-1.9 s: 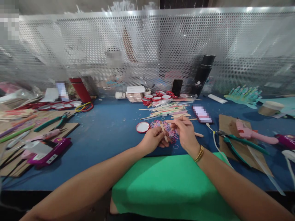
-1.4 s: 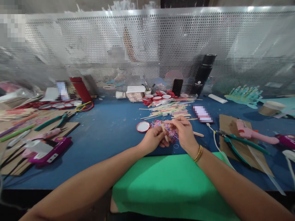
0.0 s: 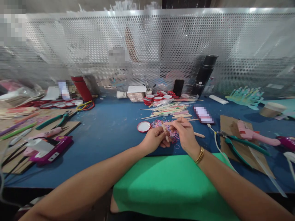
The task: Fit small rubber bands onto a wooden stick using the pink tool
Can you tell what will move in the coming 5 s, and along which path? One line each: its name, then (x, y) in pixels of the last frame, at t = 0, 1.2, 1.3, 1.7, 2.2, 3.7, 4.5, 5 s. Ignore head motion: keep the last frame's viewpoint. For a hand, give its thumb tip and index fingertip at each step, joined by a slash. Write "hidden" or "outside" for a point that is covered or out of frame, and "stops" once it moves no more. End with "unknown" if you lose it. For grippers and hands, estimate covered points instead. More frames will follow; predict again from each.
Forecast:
flat wooden craft stick: (166, 133) (165, 133) (165, 133) (165, 132) (164, 133) (155, 123) (156, 125) (153, 124)
slim pale peach-pink pen tool: (179, 124) (179, 124) (184, 121) (198, 114) (192, 120) (193, 122) (176, 126) (174, 125)
left hand: (172, 132)/(169, 137) (172, 131)/(169, 137) (172, 131)/(169, 136) (171, 130)/(168, 135) (169, 128)/(168, 134) (167, 127)/(163, 127) (169, 131)/(166, 131) (168, 129)/(164, 129)
right hand: (173, 121)/(174, 126) (173, 120)/(175, 125) (177, 118)/(179, 123) (191, 111)/(191, 116) (183, 119)/(179, 118) (186, 122)/(177, 118) (180, 122)/(181, 128) (180, 122)/(178, 128)

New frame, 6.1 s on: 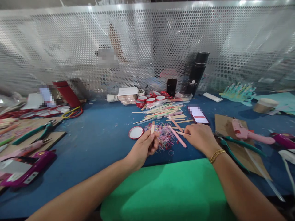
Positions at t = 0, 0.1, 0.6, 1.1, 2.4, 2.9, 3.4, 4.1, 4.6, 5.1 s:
flat wooden craft stick: (153, 130) (153, 130) (155, 135) (149, 129) (148, 131) (155, 134) (157, 138) (164, 148) stops
thicker bright pink pen tool: (178, 137) (178, 137) (178, 137) (174, 127) hidden (181, 132) (181, 129) (173, 139) (169, 150) (166, 149)
left hand: (157, 133)/(158, 136) (157, 134)/(158, 136) (158, 134)/(161, 140) (155, 132)/(156, 136) (160, 134)/(156, 138) (157, 132)/(161, 139) (161, 136)/(161, 139) (170, 146)/(168, 155) (166, 141)/(166, 153) (167, 143)/(167, 151)
right hand: (186, 134)/(187, 136) (186, 134)/(187, 136) (185, 131)/(187, 133) (178, 131)/(180, 134) (169, 133)/(167, 129) (174, 127)/(176, 124) (176, 125)/(177, 123) (164, 137)/(168, 132) (170, 140)/(171, 141) (169, 139)/(168, 142)

